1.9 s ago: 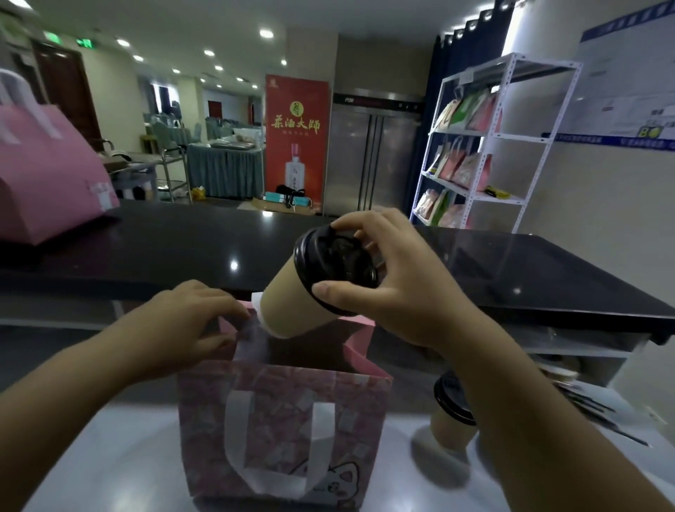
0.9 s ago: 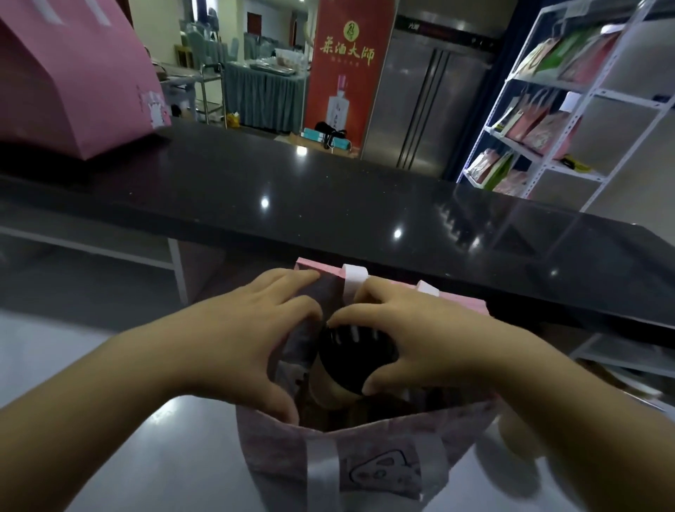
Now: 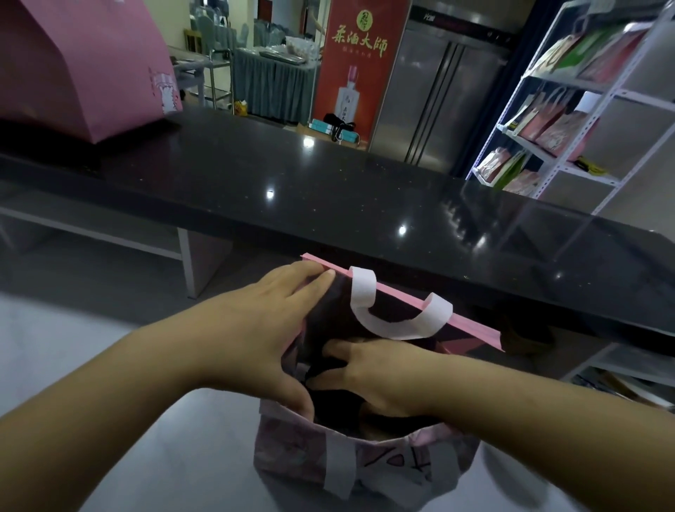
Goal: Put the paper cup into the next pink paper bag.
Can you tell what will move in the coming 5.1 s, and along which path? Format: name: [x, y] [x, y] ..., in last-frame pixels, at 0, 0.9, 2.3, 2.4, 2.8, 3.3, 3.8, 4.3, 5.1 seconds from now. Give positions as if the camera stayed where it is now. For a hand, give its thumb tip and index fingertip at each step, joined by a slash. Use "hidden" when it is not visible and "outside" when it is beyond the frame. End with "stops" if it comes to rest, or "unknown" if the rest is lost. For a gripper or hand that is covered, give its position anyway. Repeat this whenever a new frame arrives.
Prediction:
paper cup with black lid: [335, 403] hidden hidden hidden hidden hidden hidden hidden [352, 396]
paper cup with black lid: [539, 437] [539, 437] outside outside [518, 320] [442, 370] [404, 389] [397, 384] [402, 402]
pink cat-print bag: [374, 412] [366, 416] [366, 416] [366, 416] [360, 390] [361, 394] [371, 403] stops
left hand: [318, 425]/[346, 260] [584, 436]/[534, 352] outside outside/[647, 416] [394, 335]/[408, 325] [353, 393]/[388, 281] [354, 417]/[397, 271] [355, 410]/[391, 268] [353, 417]/[388, 275]
right hand: [346, 393]/[305, 380] [613, 428]/[586, 377] outside outside [631, 326]/[566, 219] [453, 402]/[419, 314] [419, 400]/[378, 347] [409, 388]/[386, 346] [406, 405]/[371, 378]

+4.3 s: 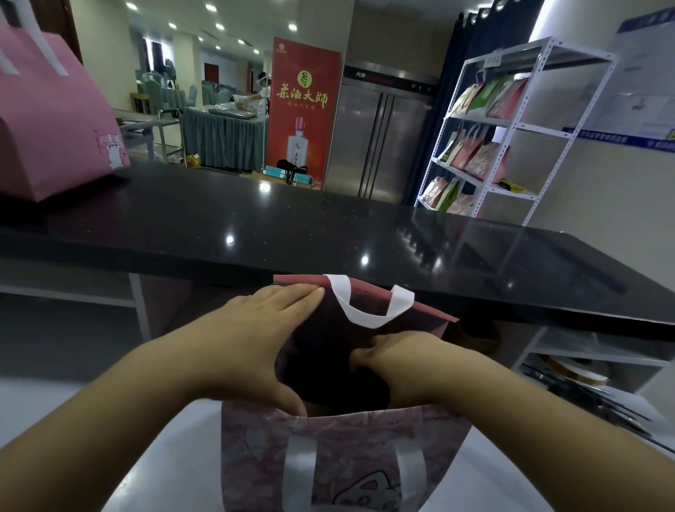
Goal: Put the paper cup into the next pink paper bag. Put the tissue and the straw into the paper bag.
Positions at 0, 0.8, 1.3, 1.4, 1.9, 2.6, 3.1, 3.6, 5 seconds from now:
paper cup with black lid: [356, 392] [362, 407] [364, 401] hidden hidden hidden hidden hidden hidden
pink cat-print bag: [343, 424] [341, 427] [343, 422] [335, 417] [300, 402] stops
left hand: [310, 411]/[329, 278] [308, 418]/[325, 284] [320, 393]/[328, 279] [317, 373]/[326, 283] [517, 411]/[471, 353] outside outside outside outside
right hand: [366, 391]/[341, 357] [365, 408]/[331, 389] [366, 402]/[330, 385] [373, 383]/[338, 369] [586, 422]/[545, 375] outside outside outside outside

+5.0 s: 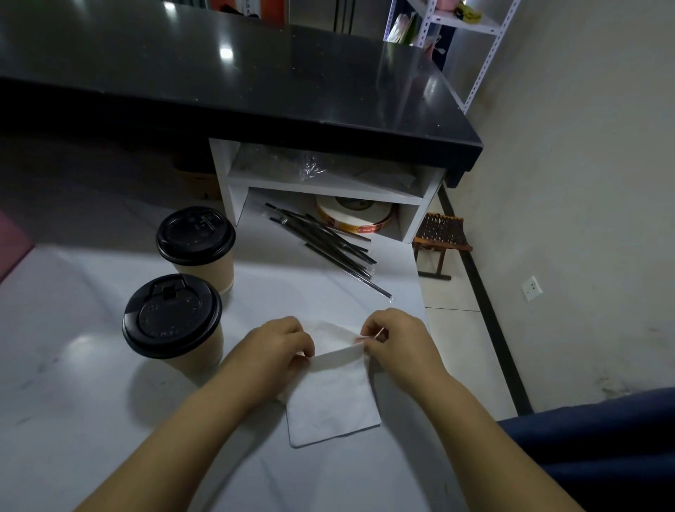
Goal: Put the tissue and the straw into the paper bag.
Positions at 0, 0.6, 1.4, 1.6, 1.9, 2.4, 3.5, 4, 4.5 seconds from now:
white tissue: [330, 385] [336, 361] [328, 352] [328, 352] [328, 351] [325, 283] outside outside outside
wrapped black straw: hidden [342, 267] [323, 253] [325, 254] [333, 247] [316, 174] outside hidden hidden
left hand: [304, 354]/[312, 352] [315, 325]/[323, 304] [309, 314]/[316, 302] [305, 315]/[314, 304] [306, 312]/[315, 304] [299, 251]/[308, 251] unknown
right hand: [363, 340]/[361, 342] [373, 291]/[376, 277] [360, 272]/[364, 270] [369, 283]/[369, 270] [375, 282]/[371, 268] [375, 206]/[363, 201] outside outside outside

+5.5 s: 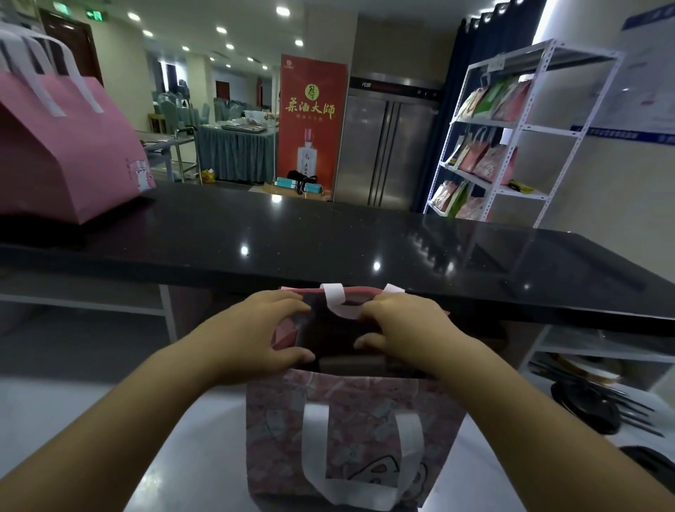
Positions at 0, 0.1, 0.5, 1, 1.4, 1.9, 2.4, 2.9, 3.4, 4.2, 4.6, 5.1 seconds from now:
pink cat-print bag: [353, 406] [351, 409] [350, 407] [345, 403] [346, 407] [346, 411] [346, 421] [348, 423] [349, 421] [339, 408] [282, 346] [229, 214]
left hand: [316, 353]/[318, 296] [317, 342]/[319, 295] [323, 370]/[313, 312] [298, 373]/[310, 337] [301, 362]/[311, 351] [298, 357]/[318, 338] [294, 380]/[306, 362] [344, 351]/[348, 335] [327, 354]/[326, 349] [266, 352]/[277, 347] [140, 276]/[189, 250] [40, 96]/[45, 55]
right hand: [351, 336]/[356, 315] [356, 327]/[361, 311] [432, 357]/[441, 335] [414, 389]/[412, 369] [425, 367]/[407, 344] [425, 357]/[406, 334] [415, 383]/[412, 368] [372, 354]/[370, 343] [382, 359]/[393, 347] [421, 352]/[421, 355] [376, 268]/[368, 257] [263, 76]/[263, 72]

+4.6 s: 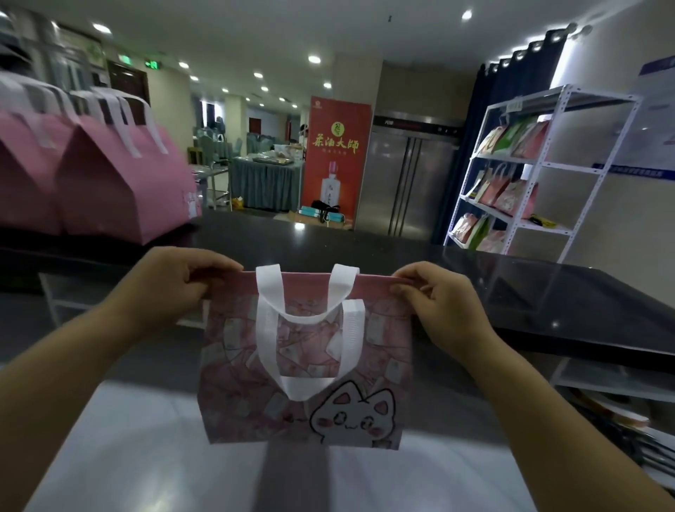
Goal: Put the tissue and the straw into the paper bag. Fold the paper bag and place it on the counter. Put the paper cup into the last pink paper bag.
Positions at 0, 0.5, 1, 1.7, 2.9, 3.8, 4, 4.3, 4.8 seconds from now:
pink cat-print bag: [306, 359] [268, 240] [266, 233] [236, 220] [232, 205] stops
left hand: [202, 286]/[241, 267] [141, 148]/[148, 119] [178, 195]/[183, 188] [161, 204]/[173, 190] outside outside outside outside outside
right hand: [394, 288]/[387, 279] [307, 134]/[308, 130] [252, 147]/[253, 152] [229, 213]/[216, 181] [4, 282]/[17, 276] outside outside outside outside

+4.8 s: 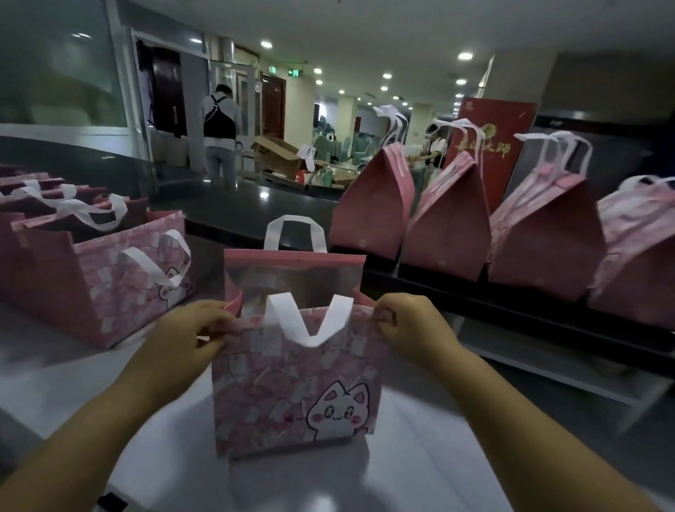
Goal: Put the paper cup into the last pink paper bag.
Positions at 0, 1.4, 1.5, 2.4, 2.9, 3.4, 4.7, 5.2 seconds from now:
pink cat-print bag: [297, 359] outside outside outside outside outside outside outside
left hand: [227, 340]/[241, 327] outside outside unknown
right hand: [378, 317]/[374, 316] outside outside outside unknown

